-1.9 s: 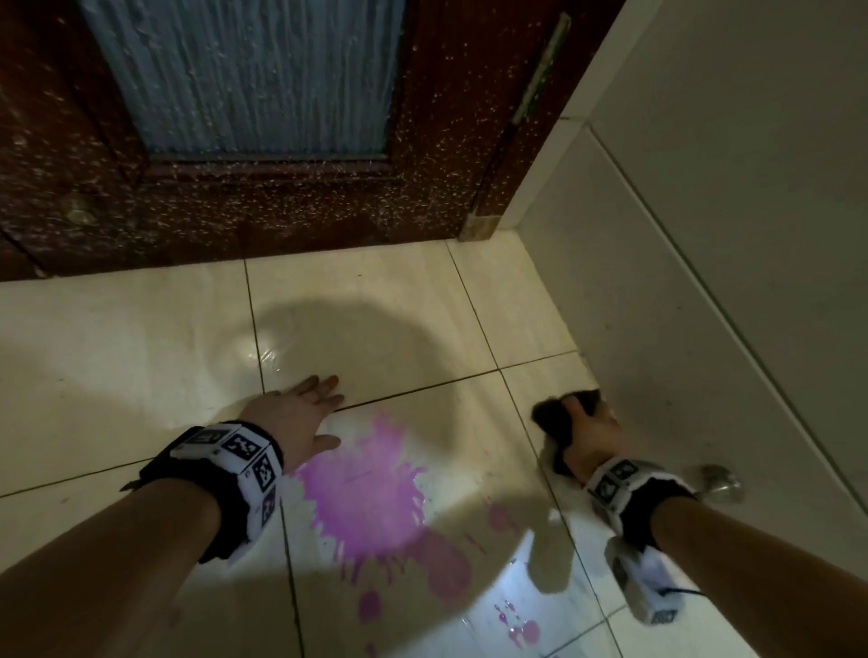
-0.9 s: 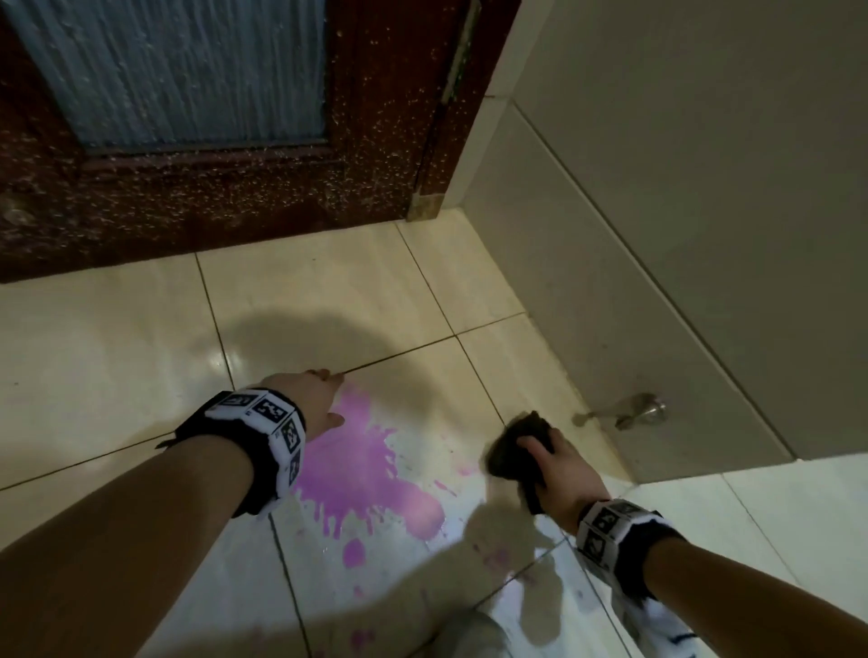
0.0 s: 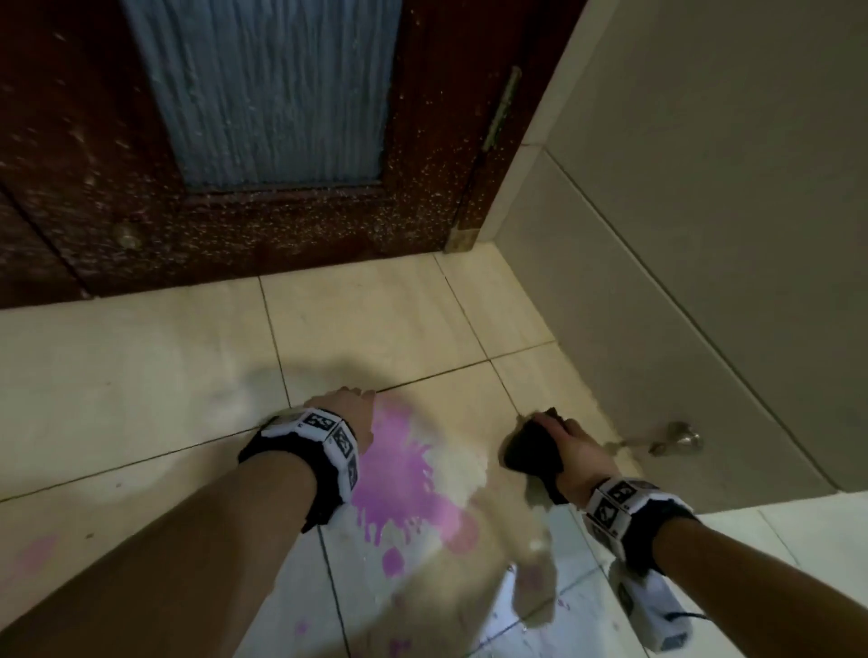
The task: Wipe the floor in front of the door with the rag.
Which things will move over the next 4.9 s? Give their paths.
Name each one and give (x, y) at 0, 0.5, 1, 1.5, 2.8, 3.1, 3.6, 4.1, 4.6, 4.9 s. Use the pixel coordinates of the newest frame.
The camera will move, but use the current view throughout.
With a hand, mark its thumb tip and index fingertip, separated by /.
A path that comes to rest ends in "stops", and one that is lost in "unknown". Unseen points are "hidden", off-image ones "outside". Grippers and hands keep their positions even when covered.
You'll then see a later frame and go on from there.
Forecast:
black rag: (533, 450) (490, 390) (472, 467) (552, 473) (422, 401) (391, 430) (417, 534) (413, 524) (343, 399) (372, 465)
left hand: (367, 419)/(371, 388) (265, 441)/(267, 396) (282, 480)/(292, 427) (243, 595)/(220, 465) (249, 626)/(221, 483) (252, 626)/(223, 483) (422, 533)/(429, 486) (397, 548)/(420, 489) (323, 422)/(341, 372) (345, 476)/(381, 435)
right hand: (542, 468)/(532, 409) (501, 407)/(490, 359) (496, 494)/(464, 435) (560, 494)/(556, 438) (440, 409)/(421, 370) (406, 451)/(384, 408) (483, 441)/(463, 404) (485, 441)/(465, 412) (497, 434)/(476, 407) (496, 442)/(475, 419)

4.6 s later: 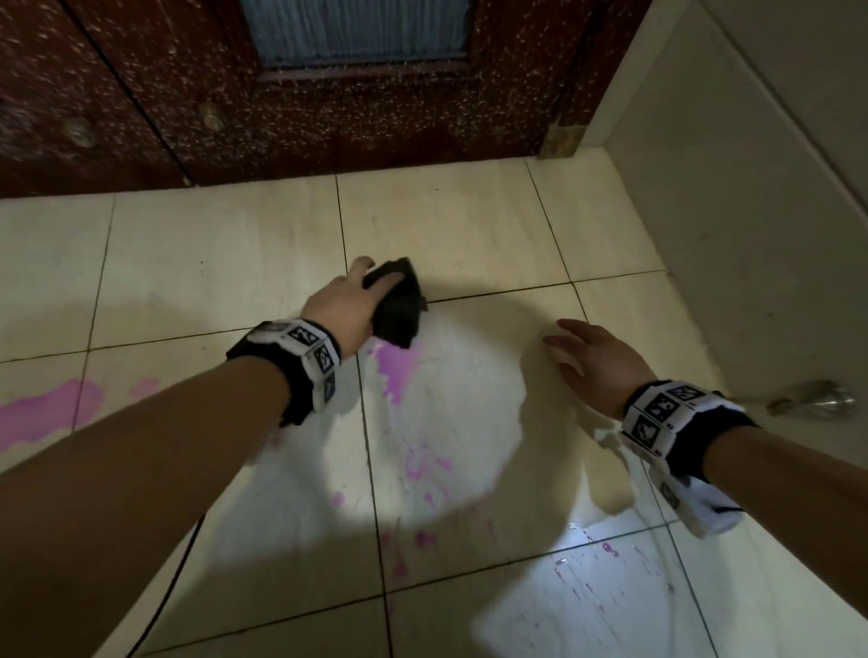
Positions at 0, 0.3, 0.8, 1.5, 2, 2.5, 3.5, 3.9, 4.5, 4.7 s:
black rag: (396, 301) (419, 371) (415, 327) (394, 491) (463, 391) (380, 555) (581, 423) (438, 560) (534, 524) (432, 503)
left hand: (374, 320)/(397, 273) (391, 376)/(432, 343) (391, 345)/(415, 302) (303, 435)/(320, 378) (285, 490)/(296, 402) (284, 513)/(293, 401) (350, 498)/(367, 383) (351, 496)/(367, 383) (349, 494)/(366, 384) (339, 473)/(353, 387)
right hand: (561, 362)/(542, 331) (558, 370)/(538, 344) (559, 367)/(536, 344) (419, 536)/(396, 483) (456, 396)/(444, 352) (402, 594)/(361, 538) (578, 455)/(576, 398) (467, 649)/(446, 561) (534, 553)/(536, 480) (439, 500)/(443, 447)

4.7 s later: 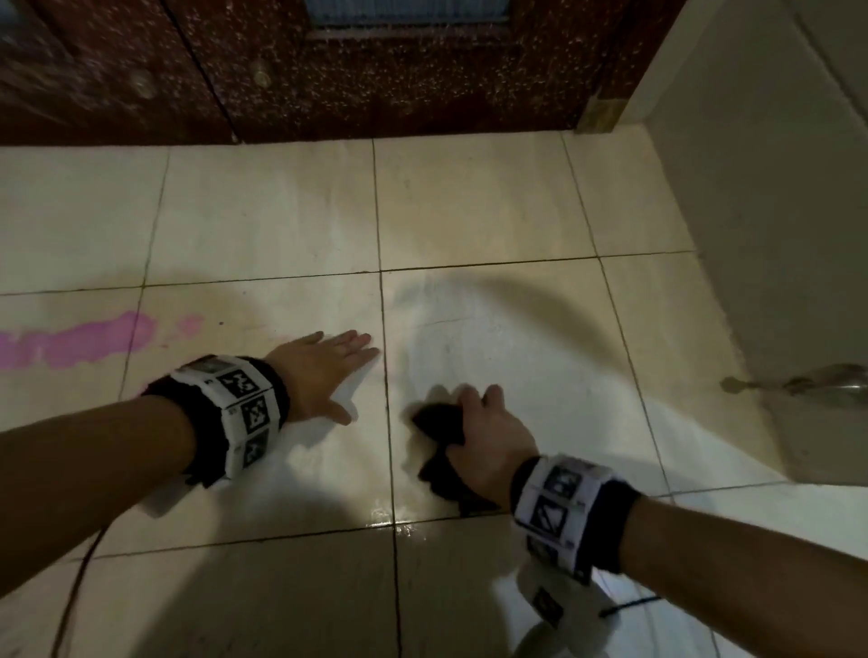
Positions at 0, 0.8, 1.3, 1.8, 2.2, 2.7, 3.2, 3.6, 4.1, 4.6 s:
black rag: (443, 448) (364, 359) (306, 460) (359, 339) (301, 368) (321, 318) (188, 438) (264, 284) (132, 423) (125, 350)
left hand: (360, 412)/(378, 337) (163, 415)/(191, 334) (122, 411)/(179, 350) (80, 409)/(123, 326) (30, 467)/(45, 358) (69, 468)/(91, 360) (67, 468)/(91, 360) (69, 467)/(90, 357) (73, 468)/(74, 365) (72, 467)/(49, 359)
right hand: (451, 444)/(458, 399) (373, 397)/(341, 362) (313, 502)/(287, 440) (381, 379)/(357, 319) (293, 384)/(308, 336) (318, 337)/(326, 292) (208, 511)/(189, 459) (263, 308)/(263, 257) (139, 444)/(120, 408) (140, 386)/(108, 358)

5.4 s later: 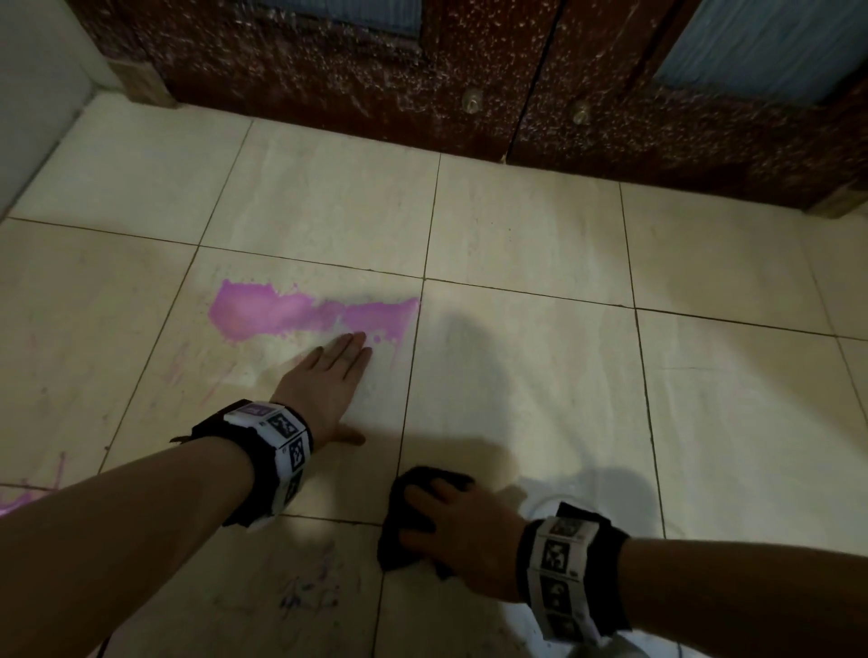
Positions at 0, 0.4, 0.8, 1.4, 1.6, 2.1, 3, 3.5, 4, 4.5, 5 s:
black rag: (416, 517) (527, 430) (527, 450) (522, 469) (441, 453) (594, 360) (451, 410) (454, 408) (412, 298) (388, 267) (429, 367)
left hand: (372, 435)/(367, 339) (361, 459)/(390, 372) (356, 455)/(406, 388) (344, 462)/(385, 387) (344, 463)/(385, 388) (358, 468)/(379, 392) (431, 423)/(468, 389) (444, 413)/(487, 381) (403, 314)/(412, 258) (387, 282)/(388, 250) (416, 377)/(447, 350)
right hand: (436, 553)/(388, 525) (519, 439)/(516, 426) (532, 456)/(513, 454) (504, 485)/(527, 428) (439, 466)/(444, 414) (594, 377)/(607, 339) (523, 368)/(512, 328) (522, 387)/(494, 341) (506, 375)/(491, 329) (476, 362)/(471, 319) (478, 360)/(471, 319)

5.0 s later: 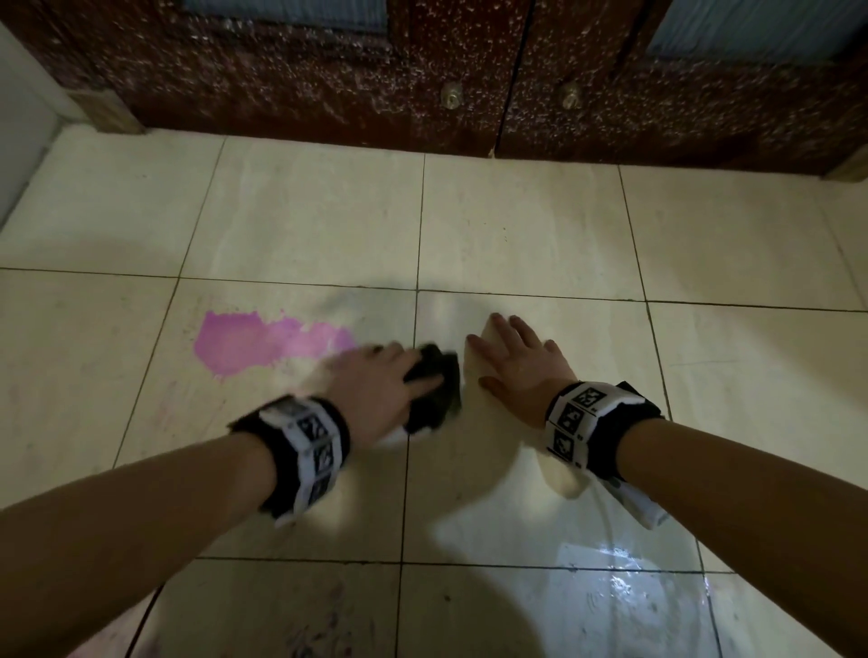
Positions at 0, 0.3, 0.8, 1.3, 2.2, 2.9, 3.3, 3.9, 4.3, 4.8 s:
black rag: (430, 387) (408, 332) (420, 302) (405, 329) (380, 373) (395, 579) (206, 269) (213, 293) (217, 323) (69, 313)
left hand: (417, 399)/(448, 366) (396, 357)/(418, 317) (414, 318)/(431, 284) (382, 356)/(416, 325) (365, 406)/(391, 361) (348, 626)/(388, 597) (196, 307)/(200, 251) (208, 318)/(203, 271) (210, 341)/(216, 297) (39, 325)/(64, 283)
right hand: (482, 374)/(471, 329) (484, 369)/(472, 331) (521, 362)/(504, 325) (487, 369)/(463, 334) (465, 375)/(449, 345) (451, 384)/(436, 355) (443, 387)/(425, 353) (407, 381)/(396, 352) (394, 424)/(392, 383) (358, 365)/(379, 325)

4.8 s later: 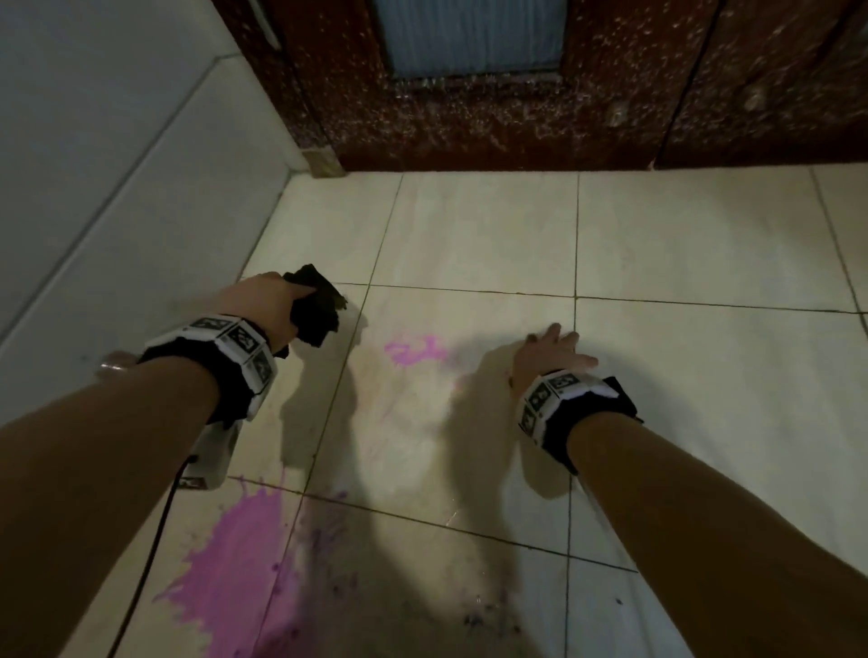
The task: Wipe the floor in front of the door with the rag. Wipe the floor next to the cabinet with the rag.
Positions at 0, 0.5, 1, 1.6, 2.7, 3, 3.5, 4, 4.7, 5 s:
black rag: (311, 305) (363, 285) (382, 413) (368, 437) (463, 309) (361, 418) (371, 385) (550, 294) (536, 334) (419, 484)
left hand: (295, 312)/(308, 283) (347, 302)/(362, 265) (332, 468)/(395, 410) (334, 481)/(385, 426) (307, 454)/(335, 355) stops
right hand: (517, 365)/(535, 330) (516, 398)/(539, 367) (512, 403)/(535, 371) (497, 402)/(503, 392) (460, 323)/(462, 292) (362, 439)/(347, 411) (370, 405)/(352, 379) (540, 302)/(543, 275) (523, 348)/(533, 309) (430, 574)/(425, 515)

